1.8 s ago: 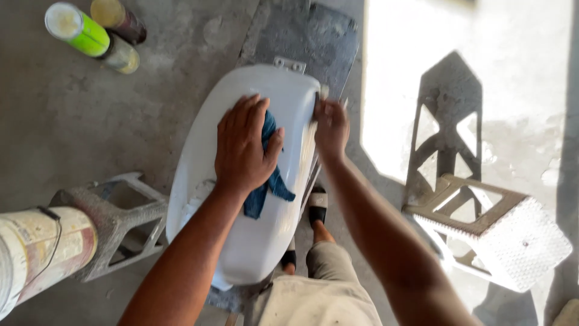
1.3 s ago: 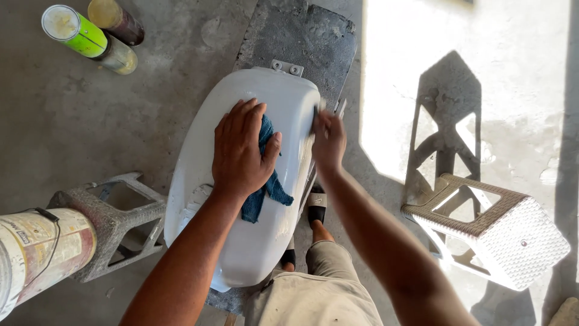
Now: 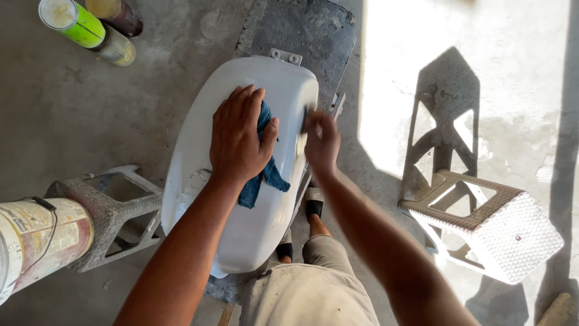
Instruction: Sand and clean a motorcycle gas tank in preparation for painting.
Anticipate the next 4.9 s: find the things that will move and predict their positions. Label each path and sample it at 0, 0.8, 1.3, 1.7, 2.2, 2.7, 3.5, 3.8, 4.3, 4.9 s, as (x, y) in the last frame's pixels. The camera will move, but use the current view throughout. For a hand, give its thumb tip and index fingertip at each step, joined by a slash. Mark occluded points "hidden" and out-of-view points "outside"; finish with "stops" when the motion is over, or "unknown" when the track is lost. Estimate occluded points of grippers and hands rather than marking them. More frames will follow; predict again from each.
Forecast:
small folded sandpaper: (307, 120) (298, 160) (296, 123) (299, 120) (303, 131) (305, 120) (312, 91) (318, 77) (310, 87) (314, 84)
right hand: (311, 122)/(309, 120) (296, 167)/(299, 158) (302, 134)/(300, 128) (298, 131)/(300, 127) (298, 132)/(301, 133) (303, 128)/(304, 123) (313, 96)/(313, 96) (318, 81)/(318, 83) (312, 95)/(313, 94) (315, 89)/(316, 90)

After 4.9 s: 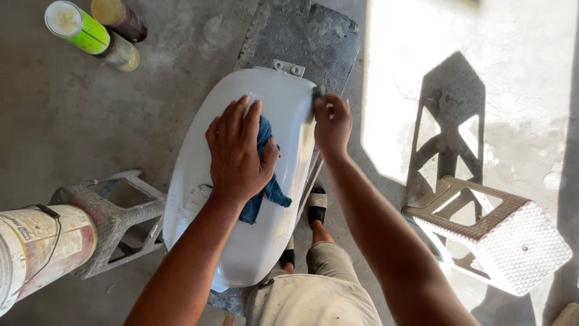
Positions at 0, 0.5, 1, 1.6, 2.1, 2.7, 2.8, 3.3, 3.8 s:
blue rag: (268, 183) (275, 135) (272, 122) (292, 224) (301, 171) stops
small folded sandpaper: (318, 95) (325, 229) (355, 214) (367, 203) (309, 217) (313, 188) (323, 162) (322, 164) (307, 213)
left hand: (271, 138)/(256, 99) (295, 173)/(281, 147) (316, 120)/(307, 71) (311, 245)/(306, 238) (287, 185)/(287, 165) stops
right hand: (320, 100)/(321, 102) (323, 236)/(323, 233) (357, 216)/(355, 211) (368, 204)/(369, 197) (311, 222)/(314, 215) (314, 189)/(318, 184) (321, 169)/(323, 165) (320, 173)/(319, 169) (306, 218)/(308, 213)

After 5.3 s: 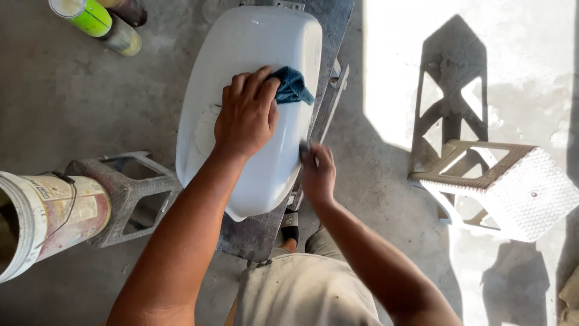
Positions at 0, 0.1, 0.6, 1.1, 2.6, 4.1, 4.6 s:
blue rag: (290, 87) (291, 88) (275, 77) (285, 52) (197, 268) (58, 237) (129, 205)
small folded sandpaper: (305, 150) (308, 111) (316, 79) (354, 167) (241, 245) (96, 204) (94, 203)
left hand: (271, 100)/(274, 78) (272, 103)/(275, 81) (257, 101)/(253, 74) (330, 61)/(332, 41) (193, 268)/(191, 260) (54, 231)/(60, 233) (130, 208)/(126, 209)
right hand: (305, 152)/(306, 148) (307, 116)/(308, 114) (316, 92)/(314, 93) (355, 172)/(356, 167) (240, 248)/(237, 237) (98, 205)/(95, 203) (158, 185)/(159, 182)

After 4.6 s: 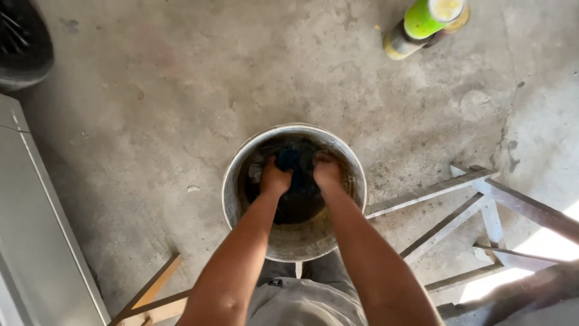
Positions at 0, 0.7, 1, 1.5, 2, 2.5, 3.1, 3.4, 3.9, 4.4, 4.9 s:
blue rag: (288, 160) (315, 187) (297, 172) (299, 181) hidden hidden (303, 213) (298, 204) (282, 192) (296, 187) (298, 186)
small folded sandpaper: (330, 194) (314, 174) (306, 164) (326, 164) hidden hidden hidden hidden hidden hidden hidden
torn tan-backed sandpaper sheet: hidden hidden hidden hidden hidden hidden (308, 169) (331, 174) (312, 208) (313, 213) (309, 223)
left hand: (290, 168)/(278, 156) (309, 195)/(308, 186) (310, 174)/(301, 165) (285, 160)/(285, 159) (296, 193)/(296, 182) (310, 231)/(310, 231) (302, 229)/(300, 219) (293, 213)/(296, 206) (278, 194)/(285, 180) (288, 204)/(293, 186) (285, 203)/(291, 188)
right hand: (314, 163)/(314, 156) (318, 151)/(309, 163) (308, 182)/(300, 178) (317, 174)/(317, 167) (314, 173)/(317, 165) (282, 182)/(281, 156) (320, 178)/(314, 170) (341, 186)/(339, 177) (327, 238)/(318, 230) (324, 247)/(310, 233) (340, 254)/(350, 239)

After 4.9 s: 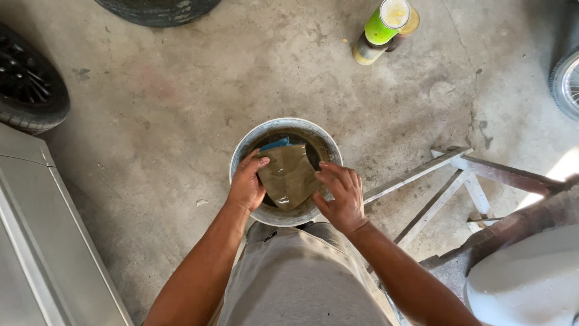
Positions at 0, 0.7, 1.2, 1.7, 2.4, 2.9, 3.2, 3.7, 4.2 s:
blue rag: (274, 144) (269, 154) hidden hidden hidden hidden hidden hidden (226, 137)
torn tan-backed sandpaper sheet: (289, 176) (278, 172) (259, 147) (263, 146) (262, 145) (263, 140) (265, 140) (257, 146) (252, 145)
bunch of dark sandpaper scraps: hidden hidden hidden hidden hidden hidden hidden (300, 182) (301, 159)
left hand: (265, 159)/(269, 148) (272, 162)/(266, 165) (238, 139)/(244, 137) (238, 137)/(246, 134) (236, 135)/(246, 131) (240, 132)/(251, 132) (243, 131)/(253, 130) (236, 140)/(245, 143) (225, 147)/(233, 152)
right hand: (317, 193)/(321, 173) (311, 184)/(305, 170) (281, 159)/(280, 157) (279, 162)/(278, 161) (293, 181)/(291, 179) (294, 185)/(292, 182) (277, 173)/(276, 170) (276, 159)/(274, 158) (301, 139)/(294, 143)

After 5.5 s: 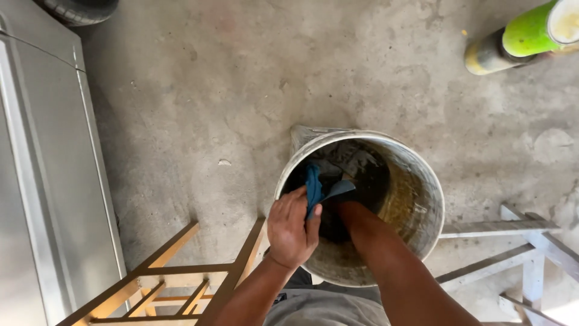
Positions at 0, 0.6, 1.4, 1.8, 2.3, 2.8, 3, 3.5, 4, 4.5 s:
blue rag: (313, 187) (304, 193) (296, 197) (297, 209) (273, 211) hidden hidden hidden (290, 242) (282, 242)
torn tan-backed sandpaper sheet: (337, 188) (326, 195) (321, 197) (319, 216) (302, 231) (312, 243) (307, 260) (301, 265) (304, 252) (306, 205)
dark sandpaper sheet: hidden hidden hidden (328, 220) (348, 234) (340, 251) (337, 259) (332, 246) (337, 243) (324, 318)
left hand: (318, 205)/(308, 194) (311, 209)/(303, 203) (303, 216)/(295, 205) (303, 226)/(297, 214) (279, 222)/(280, 231) (306, 222)/(322, 223) (319, 242)/(323, 229) (303, 225)/(312, 218) (296, 213)/(306, 211) (279, 205)/(289, 202)
right hand: (299, 200)/(295, 193) (320, 218)/(316, 209) (305, 204)/(301, 194) (328, 238)/(324, 223) (351, 238)/(352, 215) (314, 317)/(328, 259) (318, 301)/(339, 264) (356, 259)/(364, 250) (361, 261)/(367, 254) outside

